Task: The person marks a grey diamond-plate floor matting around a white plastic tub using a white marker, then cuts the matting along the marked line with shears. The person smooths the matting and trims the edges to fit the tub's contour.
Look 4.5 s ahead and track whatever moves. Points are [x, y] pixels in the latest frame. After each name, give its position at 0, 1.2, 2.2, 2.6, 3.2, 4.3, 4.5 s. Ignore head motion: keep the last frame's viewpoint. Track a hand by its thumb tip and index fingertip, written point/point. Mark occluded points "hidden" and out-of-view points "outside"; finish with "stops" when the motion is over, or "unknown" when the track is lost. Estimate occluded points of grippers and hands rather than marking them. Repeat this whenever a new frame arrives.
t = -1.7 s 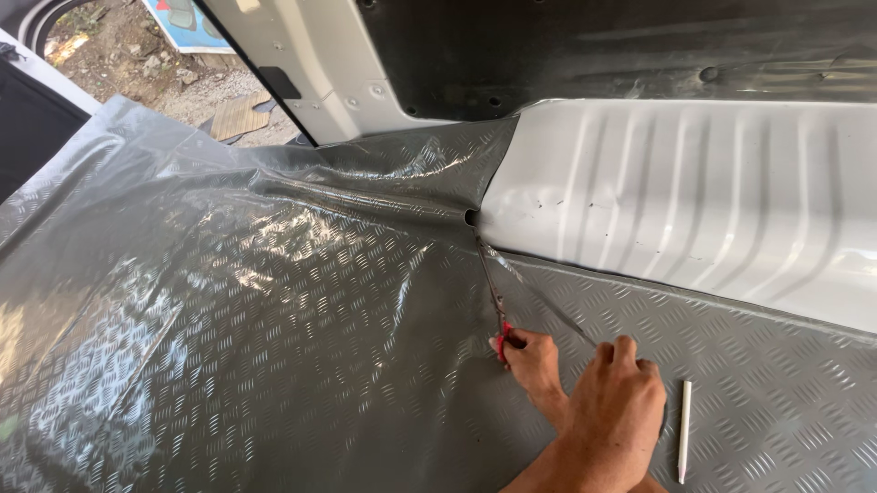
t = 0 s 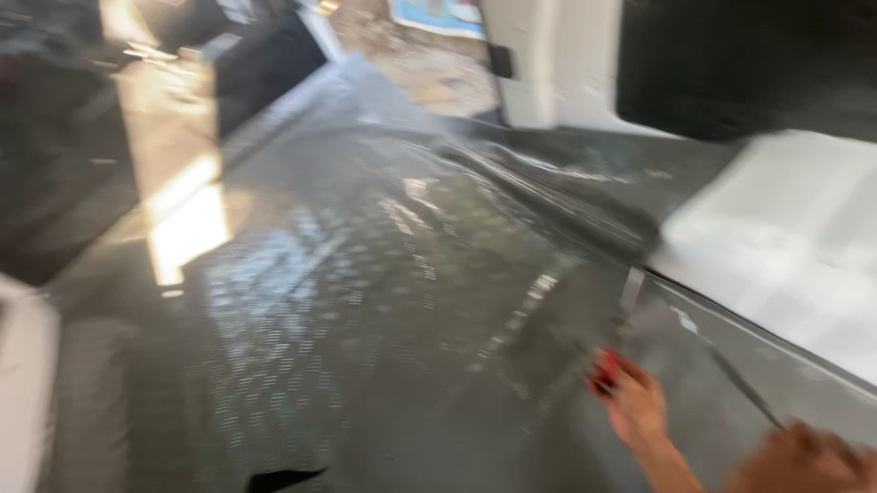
red-handled shears: [617, 342] [632, 345] [638, 422] stops
right hand: [610, 361]/[603, 353] [614, 361]/[610, 367] [665, 453]/[665, 445] outside outside outside outside

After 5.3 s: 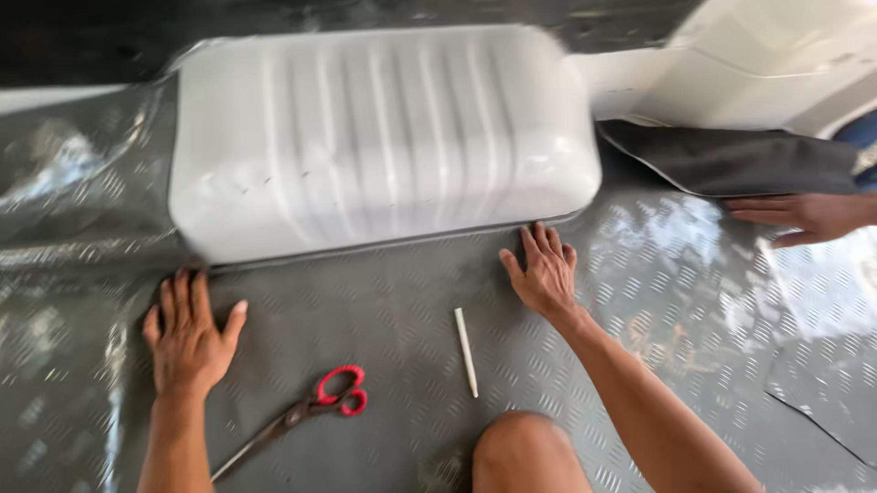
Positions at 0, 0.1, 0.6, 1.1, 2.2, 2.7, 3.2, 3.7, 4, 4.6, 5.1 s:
red-handled shears: [296, 414] [296, 414] [296, 414] [296, 414] [296, 414] [296, 414] [390, 301] [413, 298] stops
white marker: [466, 352] [466, 352] [466, 352] [466, 352] [456, 308] [511, 339] [527, 346] [526, 361] [530, 313] [182, 344] [174, 315]
left hand: [243, 307]/[198, 272] [241, 306]/[197, 271] [267, 285]/[186, 266] [274, 269]/[186, 266] outside outside/[254, 472] [377, 307]/[382, 295] [197, 333]/[161, 293] [215, 321]/[174, 282] [168, 316]/[167, 280] [155, 310]/[156, 276]
right hand: [508, 255]/[538, 228] [521, 253]/[551, 228] [510, 240]/[555, 223] [492, 290]/[520, 253] [467, 319]/[463, 311] [520, 340]/[531, 343] [535, 344]/[544, 351] [529, 345]/[537, 344] [516, 321]/[524, 320] [231, 349]/[199, 316] [215, 308]/[185, 282]

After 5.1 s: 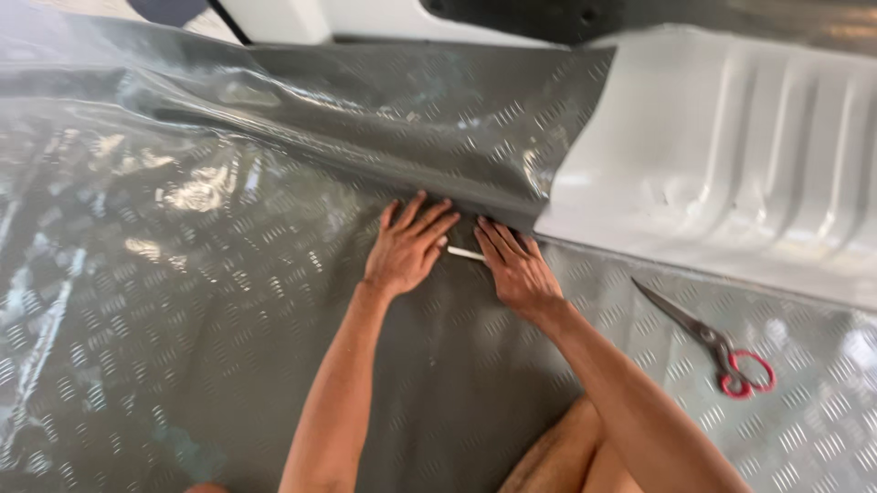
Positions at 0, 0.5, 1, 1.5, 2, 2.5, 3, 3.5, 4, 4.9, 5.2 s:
white marker: [470, 255] [473, 253] [441, 268] [432, 257] [428, 252] [427, 251] hidden hidden hidden [464, 199] [490, 214]
grey diamond-plate matting: [425, 294] [425, 294] [419, 270] [421, 263] [408, 257] [413, 263] [349, 275] [363, 305] [377, 287] [386, 307] [386, 307]
left hand: [444, 240]/[455, 211] [455, 260]/[443, 221] [434, 193]/[422, 184] [463, 81]/[492, 42] [459, 95]/[474, 66] [546, 75]/[587, 75] [459, 306]/[473, 291] [343, 258]/[319, 255] [373, 110]/[369, 97] [506, 285]/[492, 250] [516, 281]/[504, 238]
right hand: [496, 259]/[481, 226] [494, 258]/[483, 229] [475, 279]/[457, 240] [459, 268]/[450, 226] [456, 267]/[447, 223] [453, 264]/[445, 222] [439, 275]/[434, 256] [461, 252]/[446, 241] [451, 270]/[439, 240] [469, 217]/[466, 216] [499, 230]/[494, 232]

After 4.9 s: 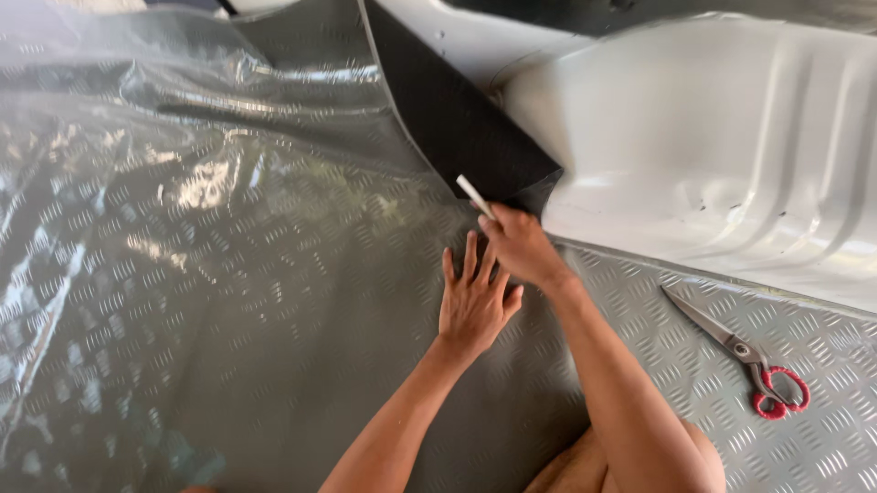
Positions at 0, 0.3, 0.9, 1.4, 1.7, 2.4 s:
white marker: [477, 199] [504, 214] [558, 247] [552, 245] [541, 245] [521, 242]
left hand: [519, 291]/[506, 253] [530, 286]/[519, 240] [538, 283]/[518, 228] [539, 283]/[510, 228] [539, 284]/[510, 227] [519, 268]/[486, 205]
right hand: [482, 218]/[479, 216] [514, 232]/[508, 234] [535, 243]/[536, 235] [534, 239]/[538, 238] [529, 240]/[534, 238] [508, 233]/[512, 230]

